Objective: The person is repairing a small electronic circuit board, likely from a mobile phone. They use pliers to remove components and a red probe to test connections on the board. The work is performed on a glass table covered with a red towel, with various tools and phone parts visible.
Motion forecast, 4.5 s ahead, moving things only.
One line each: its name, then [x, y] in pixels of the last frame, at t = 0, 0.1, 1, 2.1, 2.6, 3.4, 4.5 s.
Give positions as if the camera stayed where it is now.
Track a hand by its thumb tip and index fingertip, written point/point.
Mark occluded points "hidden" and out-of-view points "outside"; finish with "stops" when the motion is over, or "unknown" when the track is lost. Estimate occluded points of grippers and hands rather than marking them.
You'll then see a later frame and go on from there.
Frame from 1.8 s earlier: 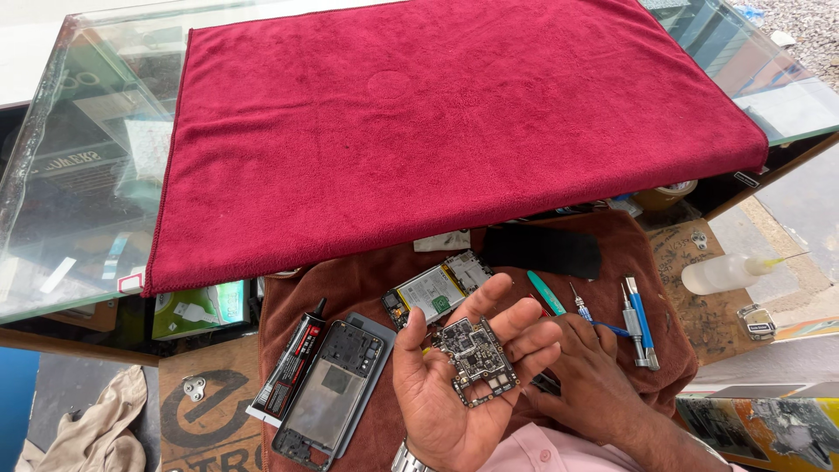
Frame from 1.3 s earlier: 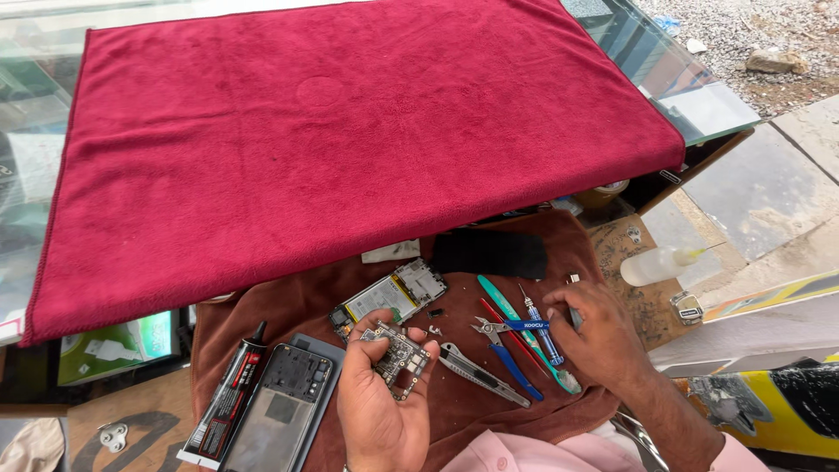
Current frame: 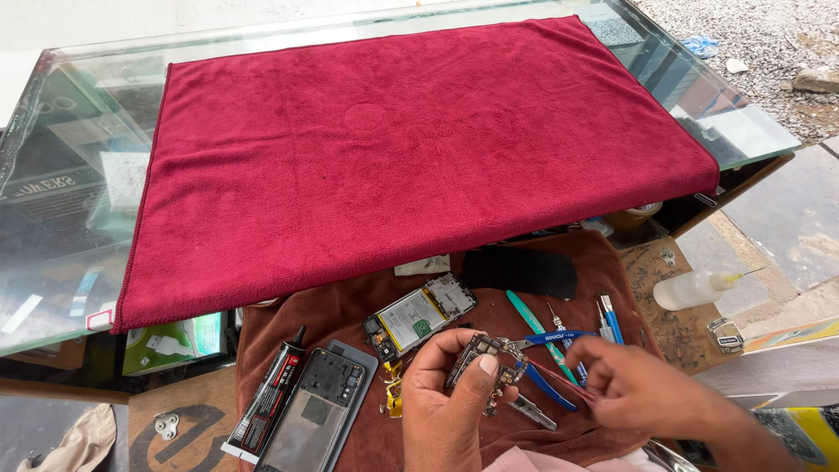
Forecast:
small phone circuit board: [485, 371] [487, 370] [540, 374] [547, 387] [540, 375] [540, 370] [532, 366]
red tweezers: [577, 388] [606, 375] [632, 421] [661, 383] [664, 394] [643, 358] [632, 367]
left hand: [488, 357]/[484, 341] [491, 358]/[489, 344] [533, 384]/[530, 368] [543, 395]/[545, 384] [534, 382]/[531, 365] [535, 379]/[534, 365] [529, 376]/[528, 357]
right hand: [600, 412]/[572, 370] [621, 390]/[587, 339] [599, 411]/[618, 395] [612, 396]/[610, 381] [607, 403]/[616, 383] [595, 377]/[593, 363] [592, 382]/[592, 370]

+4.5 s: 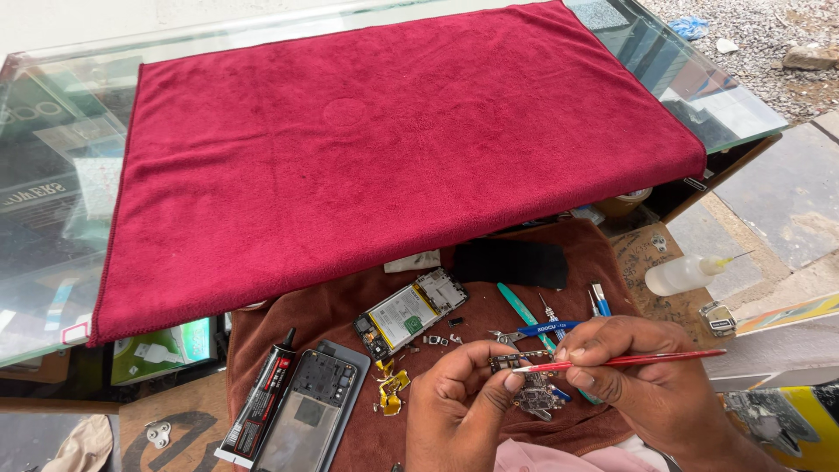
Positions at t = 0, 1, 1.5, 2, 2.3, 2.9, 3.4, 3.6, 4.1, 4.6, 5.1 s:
small phone circuit board: [519, 363] [492, 356] [447, 340] [456, 316] [480, 336] [492, 340] [489, 346] [485, 347] [482, 350] stops
red tweezers: [619, 361] [605, 408] [646, 412] [645, 408] [635, 423] [633, 400] [636, 419] [628, 418] [622, 390] [613, 388] [617, 408]
left hand: [517, 374]/[516, 355] [484, 352]/[475, 332] [425, 343]/[428, 313] [453, 336]/[438, 298] [480, 349]/[460, 332] [499, 361]/[487, 329] [500, 358]/[482, 339] [500, 357]/[483, 344] [496, 358]/[478, 345] stops
right hand: [580, 377]/[580, 365] [572, 415]/[579, 409] [593, 408]/[590, 392] [615, 383]/[567, 383] [573, 408]/[578, 396] [578, 394]/[581, 384] [577, 403]/[585, 393] [569, 400]/[581, 391] [574, 386]/[578, 375] [566, 389]/[572, 380] [562, 395]/[571, 388]

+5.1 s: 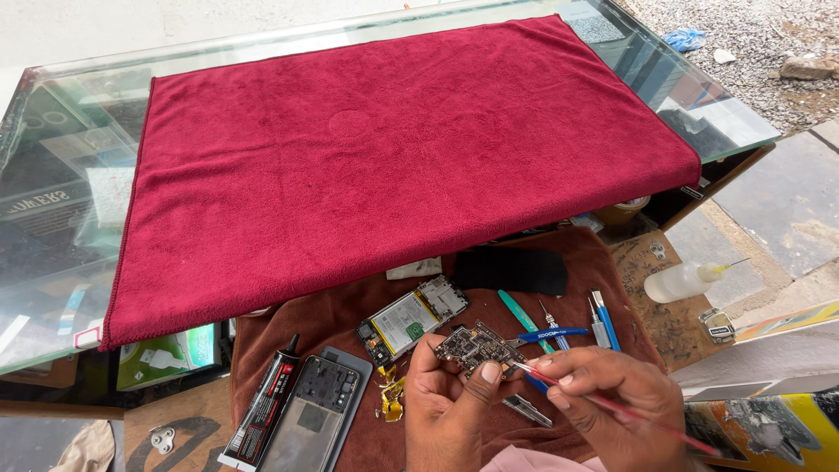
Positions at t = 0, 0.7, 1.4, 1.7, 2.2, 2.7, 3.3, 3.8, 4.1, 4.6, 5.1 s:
small phone circuit board: [478, 351] [477, 349] [478, 353] [481, 354] [482, 356] [483, 355] [378, 334] [413, 331] [405, 370] [429, 376] [429, 374]
red tweezers: [616, 409] [610, 409] [615, 411] [616, 400] [608, 404] [614, 407] [592, 398] [564, 402] [561, 404] [578, 395] [598, 393]
left hand: [493, 359]/[477, 349] [492, 355]/[475, 347] [493, 359]/[476, 351] [496, 363]/[478, 352] [496, 362]/[480, 353] [498, 364]/[483, 353] [384, 340]/[375, 325] [419, 344]/[405, 314] [362, 337]/[421, 362] [382, 361]/[449, 342] [367, 348]/[440, 330]
right hand: [562, 396]/[570, 389] [559, 398]/[569, 389] [567, 407]/[578, 398] [566, 393]/[576, 389] [553, 409]/[562, 402] [560, 400]/[574, 394] [551, 384]/[530, 377] [530, 393]/[490, 386] [531, 392]/[490, 390] [564, 365]/[524, 377] [564, 370]/[536, 358]

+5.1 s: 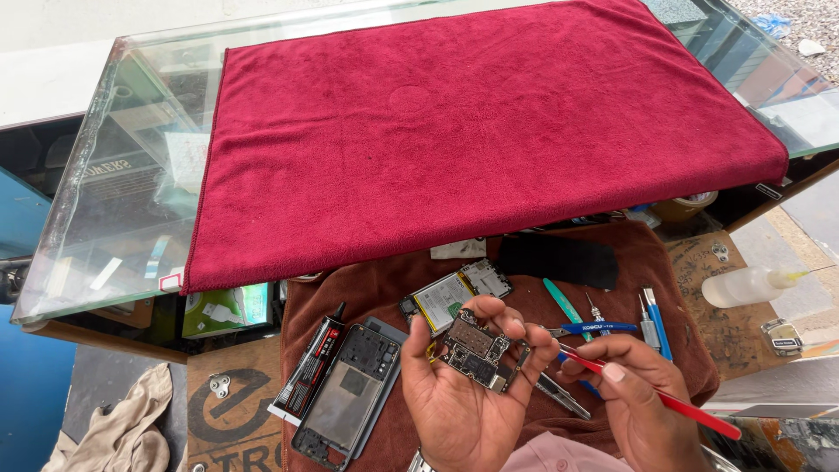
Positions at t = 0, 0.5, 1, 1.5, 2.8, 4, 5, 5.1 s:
small phone circuit board: [478, 351] [488, 352] [474, 339] [505, 338] [535, 382] [531, 379] [526, 371] [526, 370]
red tweezers: [648, 391] [636, 400] [649, 302] [619, 317] [638, 307] stops
blue-handled cutting pliers: [581, 340] [581, 340] [581, 340] [581, 340] [629, 385] [622, 377] [611, 373] [611, 372]
left hand: [417, 321]/[493, 310] [427, 317]/[498, 319] [461, 327]/[470, 289] [515, 340]/[489, 298] [563, 384]/[559, 365] [558, 375]/[556, 358] [552, 362]/[548, 348] [548, 360]/[546, 349]
right hand: [612, 364]/[581, 349] [589, 362]/[571, 356] [639, 309]/[639, 281] [608, 331]/[604, 303] [612, 394]/[657, 334] [603, 380]/[629, 332] [592, 386]/[618, 325] [587, 383]/[613, 323]

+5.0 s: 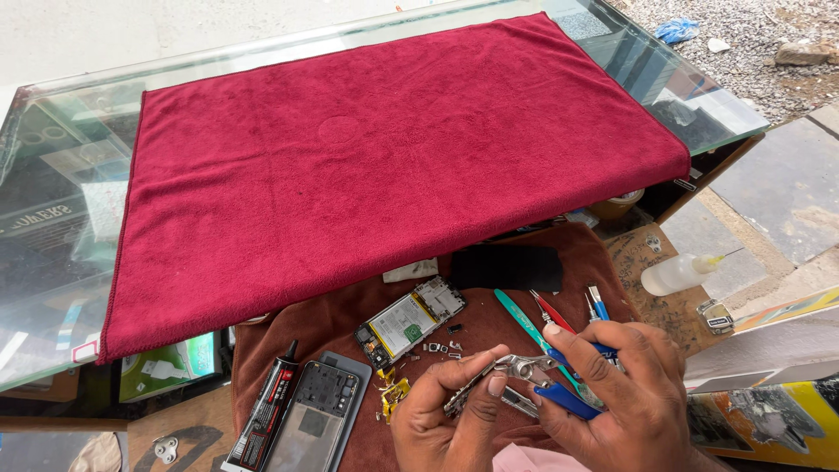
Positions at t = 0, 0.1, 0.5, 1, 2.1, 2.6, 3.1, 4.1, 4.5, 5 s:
blue-handled cutting pliers: [556, 378] [556, 376] [552, 369] [565, 358] [557, 368] [557, 380] [560, 386] [569, 390] [568, 389] [557, 382]
left hand: [498, 375]/[493, 361] [495, 373]/[492, 362] [494, 370]/[490, 358] [480, 368]/[484, 336] [496, 370]/[492, 347] [495, 374]/[492, 361] [501, 375]/[500, 364] [506, 388]/[504, 370] [509, 386]/[508, 367] [500, 376]/[501, 360]
right hand: [539, 393]/[555, 331] [534, 391]/[550, 329] [531, 386]/[546, 329] [550, 373]/[569, 307] [544, 389]/[555, 323] [542, 396]/[559, 341] [547, 402]/[562, 349] [553, 395]/[569, 354] [555, 405]/[567, 350] [537, 401]/[555, 343]

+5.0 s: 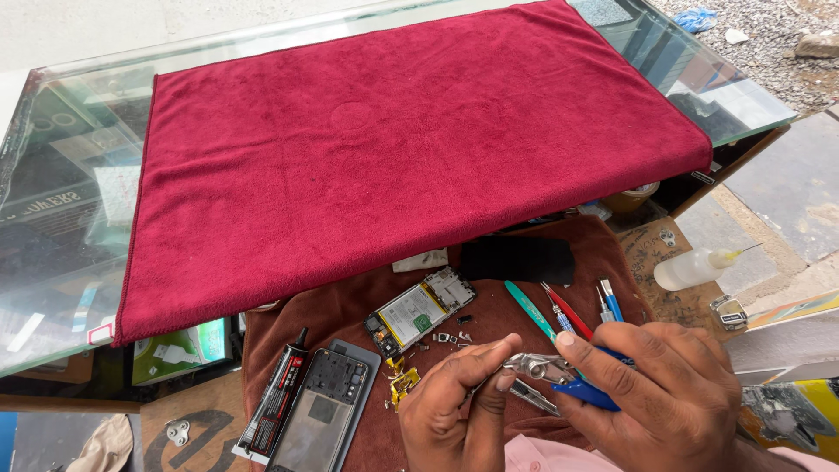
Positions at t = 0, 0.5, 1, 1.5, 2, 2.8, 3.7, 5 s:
small phone circuit board: [482, 384] [486, 379] [483, 379] [478, 384] [491, 382] [482, 386] [507, 404] [496, 383]
blue-handled cutting pliers: [566, 374] [578, 373] [574, 373] [570, 374] [578, 379] [567, 374] [589, 383] [587, 370]
left hand: [509, 367]/[510, 351] [511, 374]/[508, 359] [508, 372]/[504, 351] [508, 365]/[505, 348] [521, 383]/[517, 357] [510, 370]/[506, 360] [502, 380]/[519, 372] [522, 381]/[521, 355]
right hand: [546, 392]/[565, 334] [560, 375]/[589, 331] [550, 390]/[582, 343] [549, 392]/[572, 343] [553, 389]/[583, 339] [543, 388]/[564, 343] [554, 409]/[592, 339] [572, 389]/[585, 333]

